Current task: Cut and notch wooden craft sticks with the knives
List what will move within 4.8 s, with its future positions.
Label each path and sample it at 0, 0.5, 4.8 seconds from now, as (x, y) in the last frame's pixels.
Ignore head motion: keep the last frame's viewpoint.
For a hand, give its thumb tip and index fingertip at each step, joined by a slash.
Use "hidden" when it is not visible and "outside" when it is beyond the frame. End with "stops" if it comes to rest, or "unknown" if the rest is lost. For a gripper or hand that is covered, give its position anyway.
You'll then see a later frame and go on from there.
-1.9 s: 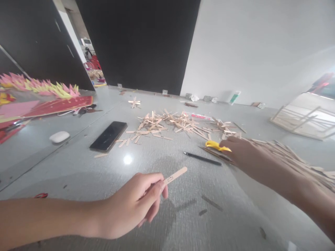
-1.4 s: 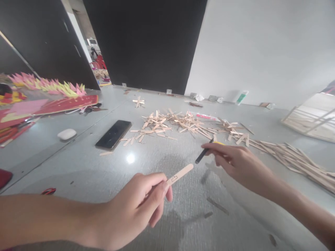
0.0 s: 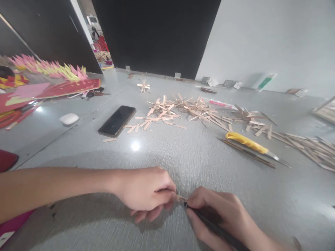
marked wooden craft stick: (179, 198) (180, 199) (180, 179)
black pen: (215, 227) (217, 231) (259, 169)
slim metal carving knife: (247, 153) (247, 153) (198, 185)
left hand: (171, 197)/(163, 212) (174, 202)/(164, 213) (178, 182)/(171, 198)
right hand: (193, 211)/(198, 220) (192, 211)/(197, 222) (238, 193)/(197, 181)

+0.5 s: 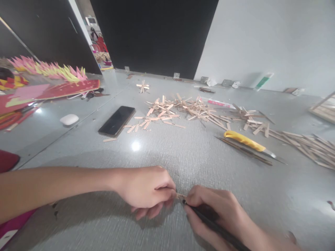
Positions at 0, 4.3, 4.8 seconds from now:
marked wooden craft stick: (179, 197) (179, 177) (183, 182)
black pen: (215, 226) (253, 165) (253, 165)
slim metal carving knife: (244, 151) (196, 183) (201, 186)
left hand: (173, 199)/(164, 210) (177, 180)/(171, 195) (180, 184)/(171, 201)
right hand: (191, 207)/(196, 218) (235, 189)/(196, 178) (236, 190)/(201, 190)

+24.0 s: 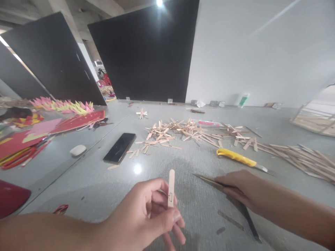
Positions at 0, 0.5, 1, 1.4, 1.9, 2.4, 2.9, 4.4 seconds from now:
marked wooden craft stick: (171, 192) (158, 177) (161, 175) (164, 175) stops
left hand: (187, 210)/(174, 212) (175, 180)/(162, 180) (179, 180)/(163, 177) (179, 182)/(167, 177) (179, 182)/(167, 175) stops

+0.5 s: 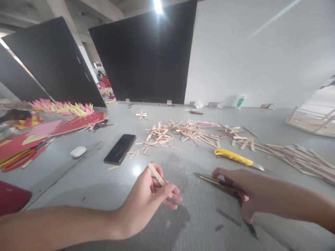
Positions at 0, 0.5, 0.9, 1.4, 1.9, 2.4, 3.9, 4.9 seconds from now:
marked wooden craft stick: (158, 176) (161, 175) (164, 174) (165, 175) stops
left hand: (174, 179)/(162, 179) (178, 179)/(163, 177) (178, 181)/(167, 177) (178, 181)/(167, 175) (177, 180)/(168, 174) (177, 180)/(167, 173) (179, 180)/(169, 173) (180, 182)/(170, 177)

